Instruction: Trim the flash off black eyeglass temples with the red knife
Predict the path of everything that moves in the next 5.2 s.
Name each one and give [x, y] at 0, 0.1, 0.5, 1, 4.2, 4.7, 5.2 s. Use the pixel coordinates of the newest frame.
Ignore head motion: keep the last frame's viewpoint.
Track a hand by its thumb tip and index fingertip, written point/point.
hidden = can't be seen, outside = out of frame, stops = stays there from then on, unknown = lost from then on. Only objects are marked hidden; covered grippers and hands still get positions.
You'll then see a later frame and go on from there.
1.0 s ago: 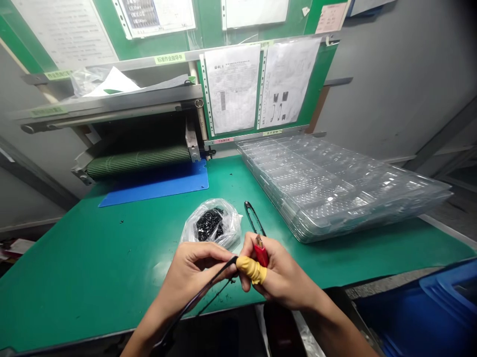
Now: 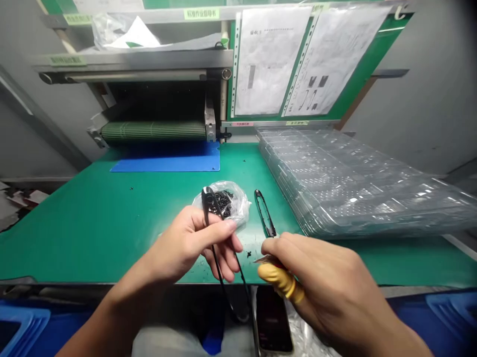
red utility knife: [279, 270] [274, 273] [268, 282] [288, 284] [308, 247] stops
black plastic loop-shaped eyeglass part: [225, 256] [232, 279] [235, 286] [235, 268] hidden hidden hidden
black plastic loop-shaped eyeglass part: [265, 213] [265, 213] [265, 213] [265, 213] [259, 208] outside hidden
metal workbench drawer: [294, 332] [294, 332] [294, 332] [294, 332] [294, 332] [294, 332] outside
left hand: [239, 222]/[239, 252] [249, 234]/[247, 268] [259, 251]/[249, 286] [252, 236]/[250, 264] unknown
right hand: [272, 265]/[269, 269] [272, 267]/[272, 275] [272, 270]/[270, 280] [266, 264]/[272, 274] [257, 224]/[264, 228] unknown

